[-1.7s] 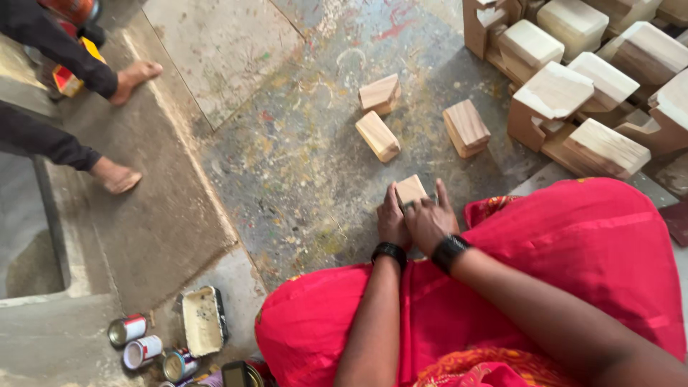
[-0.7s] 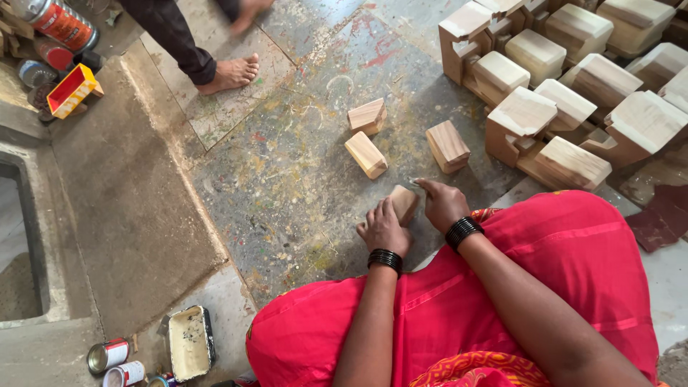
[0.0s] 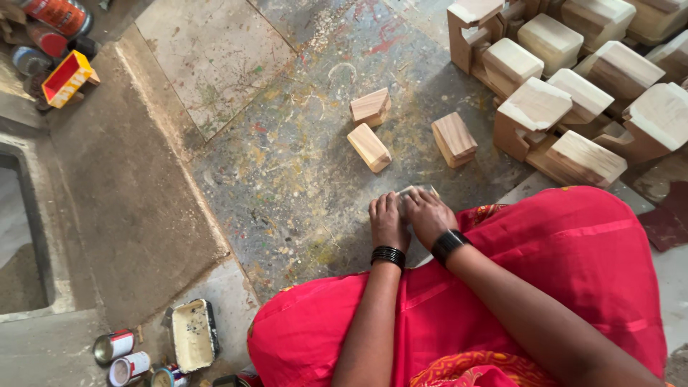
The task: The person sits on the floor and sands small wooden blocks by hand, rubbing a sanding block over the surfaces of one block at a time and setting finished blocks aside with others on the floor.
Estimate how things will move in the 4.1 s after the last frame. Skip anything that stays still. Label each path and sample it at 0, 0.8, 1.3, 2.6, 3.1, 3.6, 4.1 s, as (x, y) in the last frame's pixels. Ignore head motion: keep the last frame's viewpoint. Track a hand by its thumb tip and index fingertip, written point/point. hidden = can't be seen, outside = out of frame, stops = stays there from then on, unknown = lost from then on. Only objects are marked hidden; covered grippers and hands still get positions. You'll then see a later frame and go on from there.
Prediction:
small wooden block: (404, 205) (398, 203) (399, 207) (410, 203) (418, 188) (414, 202) (422, 189)
dark piece of sandpaper: (412, 190) (416, 211) (393, 190) (406, 180) (427, 200) hidden hidden
left hand: (404, 218)/(392, 192) (422, 226)/(371, 191) (415, 225)/(382, 185) (421, 227)/(390, 183) (418, 212)/(400, 184) (420, 217)/(399, 185) (431, 220)/(400, 177)
right hand: (415, 212)/(410, 199) (427, 221)/(418, 206) (409, 202)/(399, 194) (421, 199)/(412, 191) (416, 214)/(403, 194) (412, 199)/(397, 183) (428, 215)/(416, 193)

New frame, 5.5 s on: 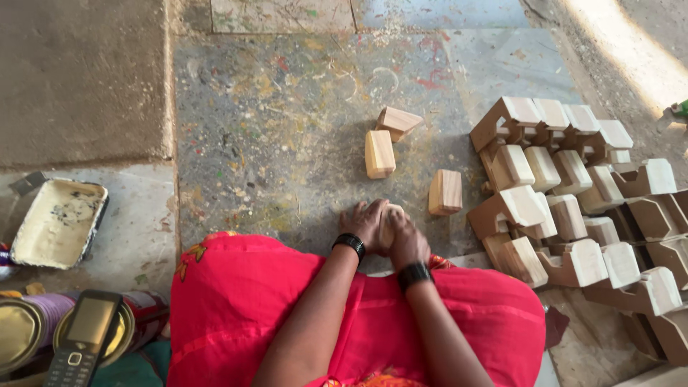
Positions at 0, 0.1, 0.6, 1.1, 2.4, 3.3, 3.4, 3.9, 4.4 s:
small wooden block: (389, 223) (389, 221) (384, 211) (380, 202) (385, 203) (384, 210) (383, 213) (385, 223) (384, 225)
dark piece of sandpaper: hidden hidden (432, 226) (384, 216) (384, 218) (401, 202) (419, 218) (397, 226) (396, 217)
left hand: (395, 252)/(385, 198) (398, 250)/(378, 200) (378, 232)/(374, 195) (368, 226)/(376, 196) (378, 238)/(380, 202) (390, 243)/(378, 203) (385, 239)/(378, 200) (375, 217)/(378, 204) (375, 218)/(382, 204)
right hand: (396, 231)/(390, 212) (400, 222)/(398, 208) (440, 224)/(442, 213) (394, 214)/(390, 202) (391, 224)/(390, 210) (404, 200)/(403, 189) (416, 219)/(416, 208) (403, 237)/(400, 223) (398, 233)/(393, 220)

